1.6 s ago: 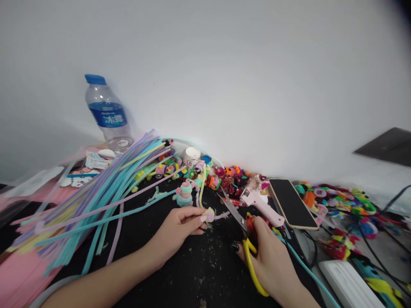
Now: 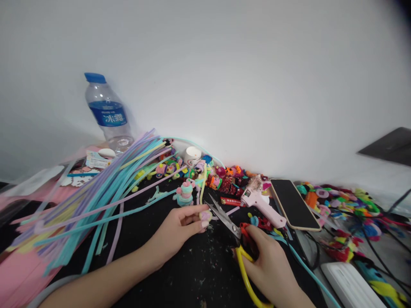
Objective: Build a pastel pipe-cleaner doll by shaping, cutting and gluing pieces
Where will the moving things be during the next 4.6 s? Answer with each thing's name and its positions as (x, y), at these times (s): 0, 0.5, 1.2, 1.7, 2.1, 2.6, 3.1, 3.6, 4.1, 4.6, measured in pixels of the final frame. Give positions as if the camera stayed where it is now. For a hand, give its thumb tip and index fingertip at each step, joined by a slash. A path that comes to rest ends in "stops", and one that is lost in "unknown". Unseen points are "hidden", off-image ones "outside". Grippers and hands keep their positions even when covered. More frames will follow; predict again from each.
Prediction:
left hand: (209, 225)/(211, 208) (207, 218)/(203, 205) (206, 220)/(206, 205) (205, 220)/(202, 202) (206, 219)/(203, 202) (207, 219)/(203, 202) (207, 216)/(204, 204) (208, 220)/(205, 204) (209, 221)/(199, 196) (210, 219)/(200, 197)
right hand: (241, 248)/(242, 240) (242, 252)/(238, 243) (241, 248)/(239, 233) (240, 248)/(240, 235) (239, 250)/(238, 239) (239, 253)/(239, 242) (242, 246)/(245, 231) (241, 253)/(237, 240) (243, 254)/(239, 248) (238, 250)/(240, 235)

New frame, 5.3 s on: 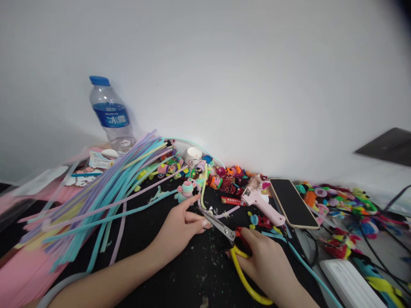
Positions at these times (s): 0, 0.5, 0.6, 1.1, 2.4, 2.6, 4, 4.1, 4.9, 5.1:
scissors with red and yellow handles: (232, 237) (236, 230) (235, 231) (236, 231) (236, 229) (235, 231) (240, 230) (239, 231) (238, 237) (238, 238)
left hand: (211, 220)/(201, 196) (208, 214)/(208, 207) (208, 214)/(208, 207) (210, 215)/(207, 206) (209, 213)/(210, 210) (209, 213)/(211, 211) (210, 217)/(213, 212) (210, 217)/(213, 212) (213, 220)/(212, 217) (213, 219)/(212, 217)
right hand: (236, 248)/(240, 246) (239, 245)/(242, 231) (238, 245)/(240, 231) (238, 245)/(240, 230) (239, 241)/(241, 228) (239, 242)/(239, 229) (242, 246)/(245, 235) (241, 247)/(244, 237) (240, 254)/(246, 254) (238, 254)/(246, 256)

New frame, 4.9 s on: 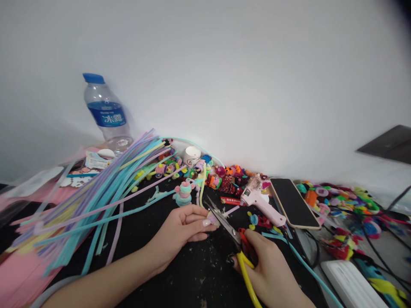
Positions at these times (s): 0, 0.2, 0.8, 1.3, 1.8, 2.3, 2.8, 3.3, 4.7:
small pink and yellow pipe-cleaner piece: (213, 220) (212, 220) (212, 217) (210, 217) (210, 217) (210, 213) (207, 214) (208, 218) (210, 218)
left hand: (212, 221)/(211, 218) (211, 220)/(211, 218) (210, 217)/(209, 215) (209, 217)/(207, 218) (210, 217)/(208, 217) (207, 215)/(206, 214) (204, 211)/(206, 208) (207, 214)/(208, 213) (209, 217)/(207, 215)
right hand: (239, 256)/(245, 255) (237, 256)/(245, 257) (239, 257)/(242, 245) (238, 255)/(241, 251) (237, 254)/(243, 255) (238, 249)/(248, 253) (241, 251)/(242, 240) (238, 252)/(242, 248) (236, 250)/(240, 244)

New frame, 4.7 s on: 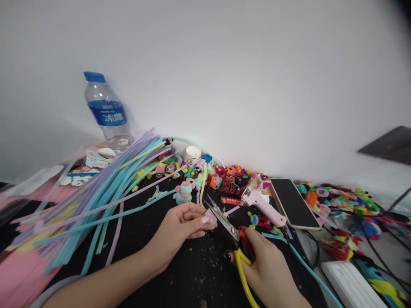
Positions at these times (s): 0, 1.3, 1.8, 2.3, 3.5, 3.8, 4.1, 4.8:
scissors with red and yellow handles: (236, 236) (237, 236) (237, 238) (245, 230) (225, 222) stops
small pink and yellow pipe-cleaner piece: (211, 218) (209, 219) (208, 218) (207, 214) (207, 220) (209, 225) (210, 227) (210, 260)
left hand: (209, 217)/(207, 215) (208, 217)/(209, 215) (206, 216)/(207, 214) (205, 213)/(206, 210) (209, 217)/(204, 230) (213, 221)/(209, 234) (212, 226)/(204, 240) (186, 200)/(194, 182)
right hand: (236, 250)/(240, 244) (239, 250)/(242, 245) (238, 252)/(243, 250) (241, 243)/(249, 244) (225, 208)/(230, 227) (219, 223)/(218, 232) (240, 205)/(243, 217) (262, 204)/(266, 193)

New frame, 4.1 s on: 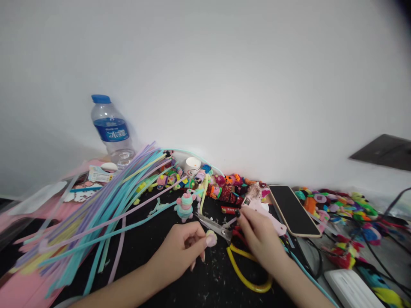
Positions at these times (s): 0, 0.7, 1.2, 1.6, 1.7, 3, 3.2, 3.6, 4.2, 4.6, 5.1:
small pink and yellow pipe-cleaner piece: (211, 239) (213, 273) stops
teal and pink pipe-cleaner doll: (185, 206) (187, 208) (187, 204) (194, 209) (195, 211) (198, 220) (198, 220) (198, 220) (199, 221) (196, 215) (197, 214)
pink hot glue gun: (260, 208) (260, 203) (286, 191) (266, 207) (259, 211) (242, 230) (240, 232) (243, 230) (241, 230) (256, 212) (253, 199)
left hand: (214, 238)/(206, 253) (187, 212)/(195, 193) (192, 210)/(190, 186) (200, 216)/(199, 200) (201, 221)/(202, 202) (205, 236)/(206, 205) (204, 237)/(206, 206) (204, 235)/(205, 205) (205, 235)/(206, 206) (203, 228)/(203, 201) (203, 227)/(202, 200)
right hand: (240, 216)/(243, 228) (261, 213)/(265, 201) (276, 199)/(278, 195) (258, 216)/(256, 213) (254, 224)/(251, 218) (238, 240)/(237, 242) (236, 242)/(239, 251) (239, 240)/(239, 243) (240, 241)/(244, 247) (255, 223)/(251, 210) (257, 209)/(259, 192)

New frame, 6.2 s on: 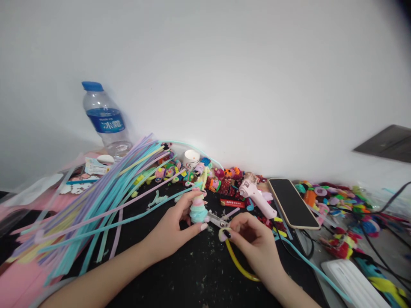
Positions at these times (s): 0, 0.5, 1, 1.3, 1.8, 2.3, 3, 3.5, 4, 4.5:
small pink and yellow pipe-cleaner piece: (223, 234) (219, 229) (217, 232) (214, 236) (212, 237) (211, 237) stops
teal and pink pipe-cleaner doll: (198, 210) (206, 226) stops
left hand: (203, 223)/(204, 195) (209, 247)/(214, 208) (212, 250)/(216, 209) (212, 252)/(217, 210) (213, 253)/(218, 212) (213, 253)/(218, 213) (210, 242)/(217, 213) (210, 241)/(216, 212) (210, 242)/(217, 214) (209, 242)/(217, 216)
right hand: (226, 229)/(230, 231) (225, 229)/(230, 230) (223, 231)/(229, 238) (221, 235)/(227, 241) (219, 235)/(224, 241) (218, 233)/(224, 240) (219, 235)/(224, 234) stops

